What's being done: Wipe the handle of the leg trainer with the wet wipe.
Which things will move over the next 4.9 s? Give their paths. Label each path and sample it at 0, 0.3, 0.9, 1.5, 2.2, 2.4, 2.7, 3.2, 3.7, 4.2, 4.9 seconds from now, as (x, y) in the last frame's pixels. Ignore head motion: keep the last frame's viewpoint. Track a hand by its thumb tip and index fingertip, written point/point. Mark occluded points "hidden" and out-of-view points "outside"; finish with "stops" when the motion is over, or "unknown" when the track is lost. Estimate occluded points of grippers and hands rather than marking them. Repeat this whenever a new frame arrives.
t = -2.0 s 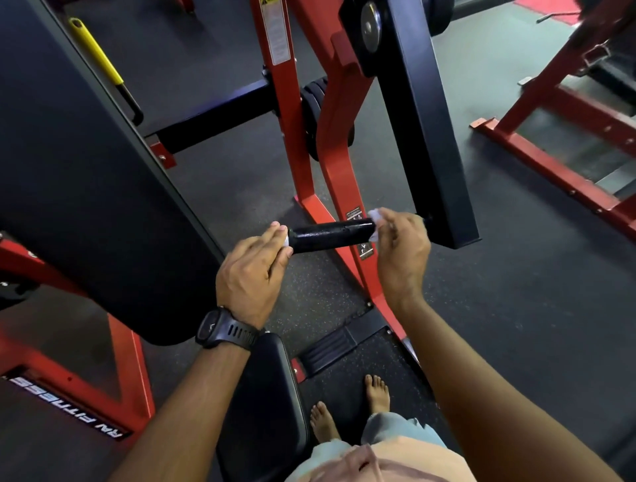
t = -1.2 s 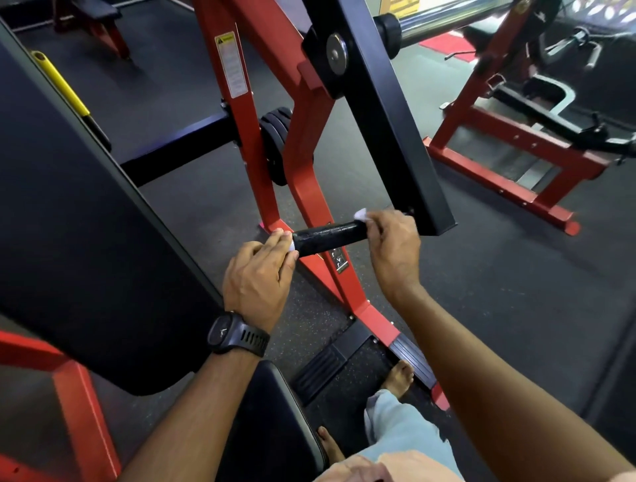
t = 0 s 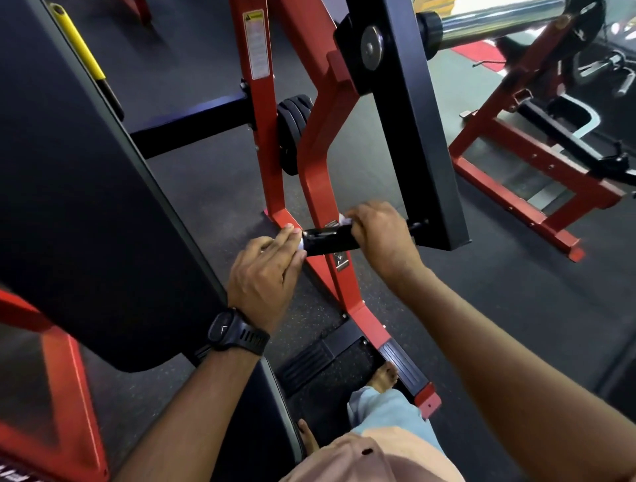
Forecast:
crumpled white wet wipe: (345, 220) (365, 222) (379, 238) (316, 245) (322, 235) (317, 223) (332, 223) (326, 224) (356, 222) (390, 232) (379, 247)
right hand: (354, 223)/(346, 219) (379, 228)/(374, 222) (376, 238)/(375, 244) (328, 251)/(325, 239) (325, 234)/(314, 230) (325, 224)/(306, 224) (332, 217)/(324, 218) (328, 220)/(321, 226) (360, 215)/(353, 222) (390, 236)/(389, 230) (369, 250)/(372, 247)

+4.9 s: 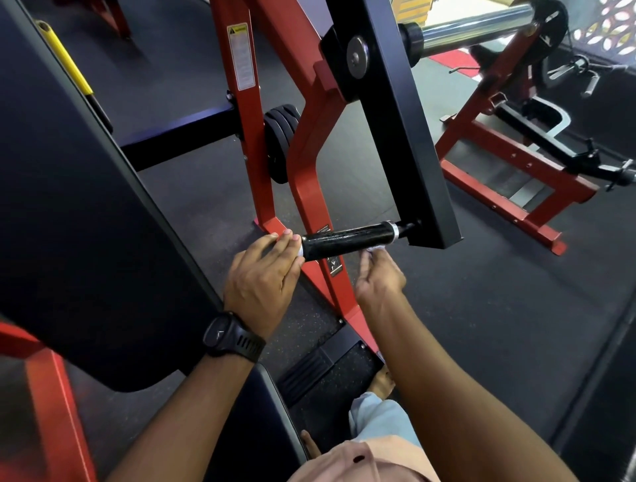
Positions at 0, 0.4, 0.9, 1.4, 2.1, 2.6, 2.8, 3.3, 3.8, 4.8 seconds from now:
crumpled white wet wipe: (375, 248) (379, 248) (337, 259) (314, 265) (329, 231) (305, 231) (322, 227) (343, 225) (369, 222) (278, 265)
left hand: (294, 255)/(292, 235) (294, 254)/(290, 234) (296, 255)/(292, 235) (296, 255)/(294, 237) (294, 255)/(291, 236) (295, 255)/(292, 236) (295, 255)/(291, 237) (294, 256)/(290, 236) (295, 256)/(292, 236) (253, 294)/(248, 271)
right hand: (365, 252)/(368, 249) (371, 251)/(374, 248) (332, 260)/(340, 258) (311, 267)/(317, 264) (337, 236)/(329, 235) (309, 227)/(302, 230) (323, 222)/(315, 228) (349, 221)/(343, 227) (369, 227)/(373, 226) (287, 273)/(279, 264)

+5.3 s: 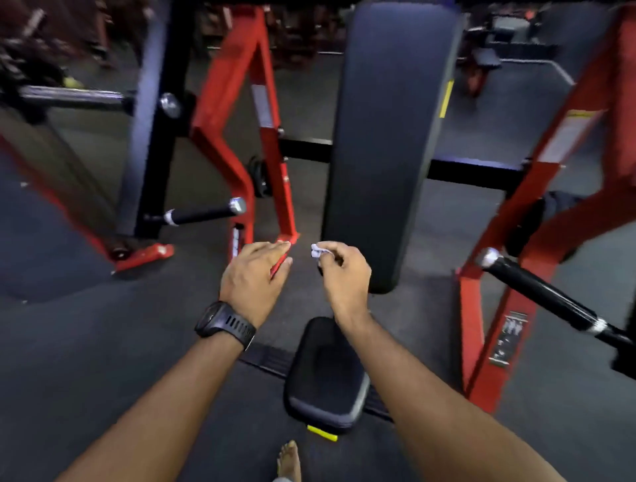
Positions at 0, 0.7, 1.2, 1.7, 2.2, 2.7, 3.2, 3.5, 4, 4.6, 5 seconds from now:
crumpled white wet wipe: (318, 251) (163, 224) (166, 210) (182, 210) (181, 208) (206, 201) (221, 197) (211, 201) (208, 211) (203, 223) (189, 221)
left hand: (281, 258)/(280, 246) (126, 235)/(132, 226) (141, 214)/(140, 194) (143, 213)/(142, 187) (145, 205)/(147, 177) stops
right hand: (319, 256)/(308, 245) (172, 229)/(161, 229) (164, 214)/(167, 208) (186, 222)/(186, 207) (187, 223)/(186, 207) (208, 213)/(207, 207) (217, 207)/(220, 203) (208, 207)/(215, 204) (210, 209)/(213, 211) (202, 222)/(207, 224) (182, 224)/(184, 220)

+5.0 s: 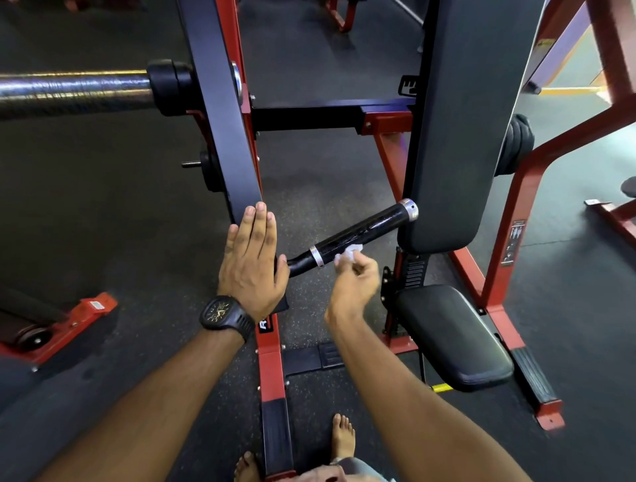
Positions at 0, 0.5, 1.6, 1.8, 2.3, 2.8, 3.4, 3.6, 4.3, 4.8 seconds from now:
crumpled white wet wipe: (350, 253) (335, 228) hidden hidden (397, 229) (376, 243) (361, 250) (345, 258) (346, 233) (348, 221)
right hand: (336, 261)/(341, 255) (347, 238)/(338, 232) (376, 216)/(363, 213) (386, 212)/(372, 209) (397, 239)/(394, 226) (372, 244)/(372, 230) (354, 255)/(357, 243) (344, 259)/(348, 248) (344, 250)/(343, 240) (365, 241)/(355, 223)

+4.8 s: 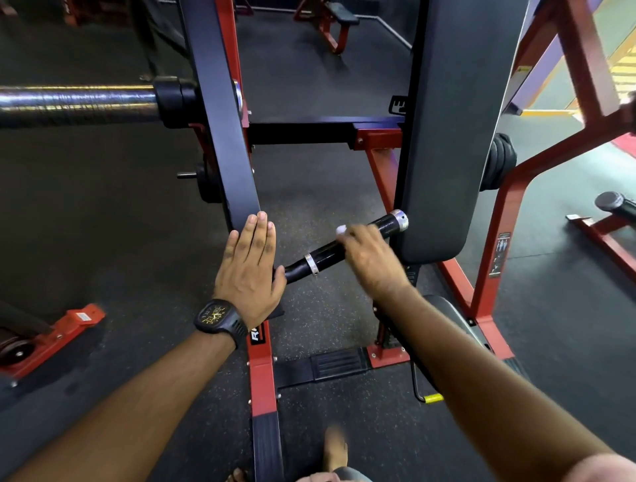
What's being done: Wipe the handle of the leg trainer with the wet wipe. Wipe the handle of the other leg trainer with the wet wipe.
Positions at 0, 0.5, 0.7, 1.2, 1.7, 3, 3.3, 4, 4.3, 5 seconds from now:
crumpled white wet wipe: (342, 230) (360, 220) (378, 211) (332, 233) (439, 277) outside outside outside outside outside
left hand: (278, 265)/(264, 221) (279, 266)/(264, 222) (279, 265)/(264, 222) (280, 270)/(268, 227) (389, 281)/(390, 240) outside outside outside outside outside
right hand: (357, 249)/(348, 231) (380, 247)/(368, 226) (401, 238)/(390, 214) (338, 255)/(329, 245) (442, 281)/(440, 268) outside outside outside outside outside

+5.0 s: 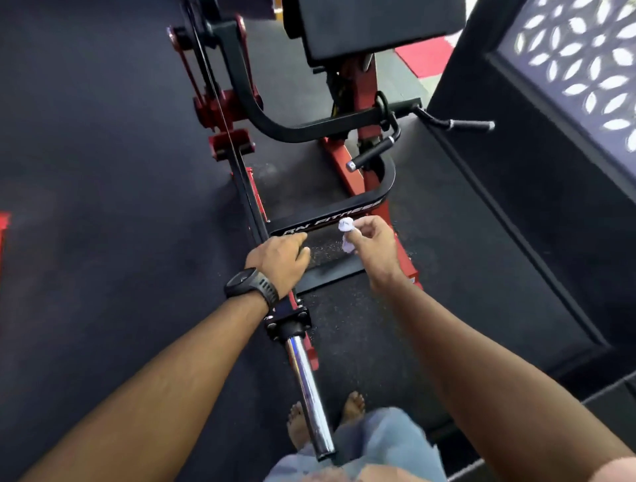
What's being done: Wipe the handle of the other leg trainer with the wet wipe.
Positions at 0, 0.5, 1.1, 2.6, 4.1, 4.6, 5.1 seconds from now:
crumpled white wet wipe: (347, 233) (390, 178) (369, 148) (376, 144) (370, 162) (364, 146) (367, 146)
left hand: (307, 244)/(307, 233) (364, 196)/(358, 191) (354, 165)/(348, 159) stops
right hand: (343, 226)/(352, 226) (390, 178)/(386, 176) (372, 148)/(368, 145) (380, 148)/(377, 142) (371, 163)/(372, 164) (364, 151)/(361, 151) (364, 144)/(363, 147)

